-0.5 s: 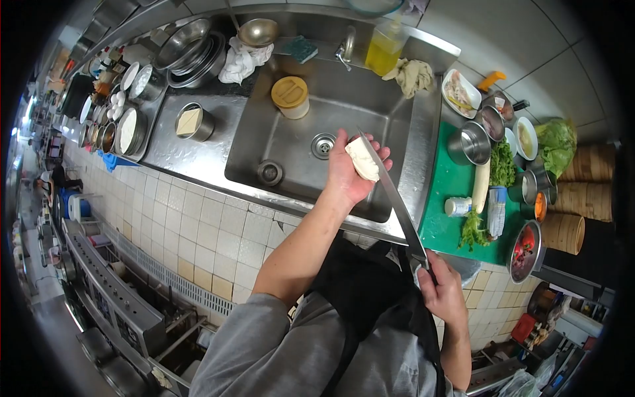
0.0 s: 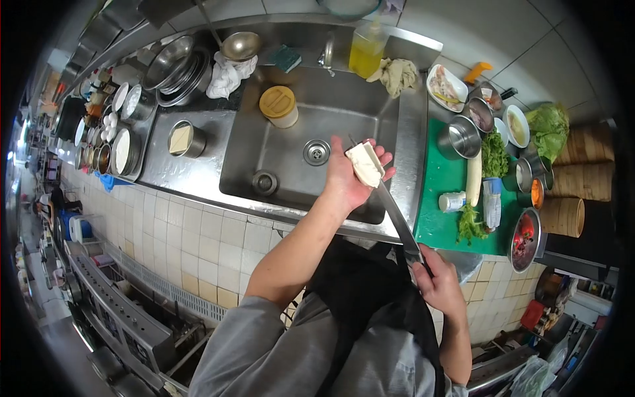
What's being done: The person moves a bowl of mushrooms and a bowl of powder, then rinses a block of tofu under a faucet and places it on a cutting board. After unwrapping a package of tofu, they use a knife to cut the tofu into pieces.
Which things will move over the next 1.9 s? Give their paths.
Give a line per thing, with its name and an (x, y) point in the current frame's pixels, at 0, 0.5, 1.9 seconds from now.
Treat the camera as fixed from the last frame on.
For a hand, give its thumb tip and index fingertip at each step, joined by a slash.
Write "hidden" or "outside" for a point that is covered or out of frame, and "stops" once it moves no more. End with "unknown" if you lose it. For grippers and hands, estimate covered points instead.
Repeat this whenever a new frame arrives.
white tofu block: (365, 164) (404, 190) (443, 208)
long kitchen knife: (393, 211) (492, 211) (480, 239)
left hand: (334, 135)/(373, 141) (411, 152)/(418, 170) (466, 166)/(454, 194)
right hand: (416, 264)/(419, 244) (497, 275)/(499, 264) (513, 269)/(518, 263)

